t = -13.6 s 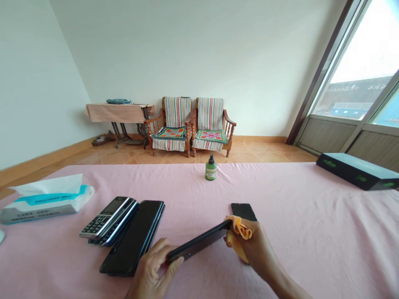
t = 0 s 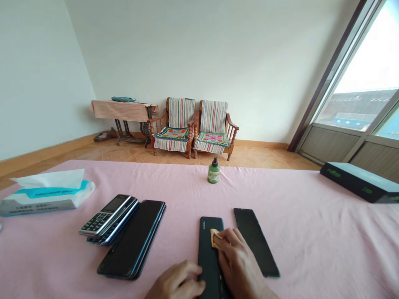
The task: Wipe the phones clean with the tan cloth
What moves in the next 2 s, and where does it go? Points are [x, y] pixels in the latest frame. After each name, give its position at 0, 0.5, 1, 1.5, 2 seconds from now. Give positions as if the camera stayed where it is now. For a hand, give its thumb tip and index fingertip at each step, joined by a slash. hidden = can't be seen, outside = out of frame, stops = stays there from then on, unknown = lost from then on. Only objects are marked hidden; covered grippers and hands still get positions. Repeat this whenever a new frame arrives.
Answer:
tan cloth: [216, 238] [214, 232] [217, 227] [206, 249] [225, 255]
right hand: [224, 253]/[211, 253] [223, 246]/[208, 245] [225, 236]/[210, 233] [217, 262]/[200, 262] [224, 252]/[218, 261]

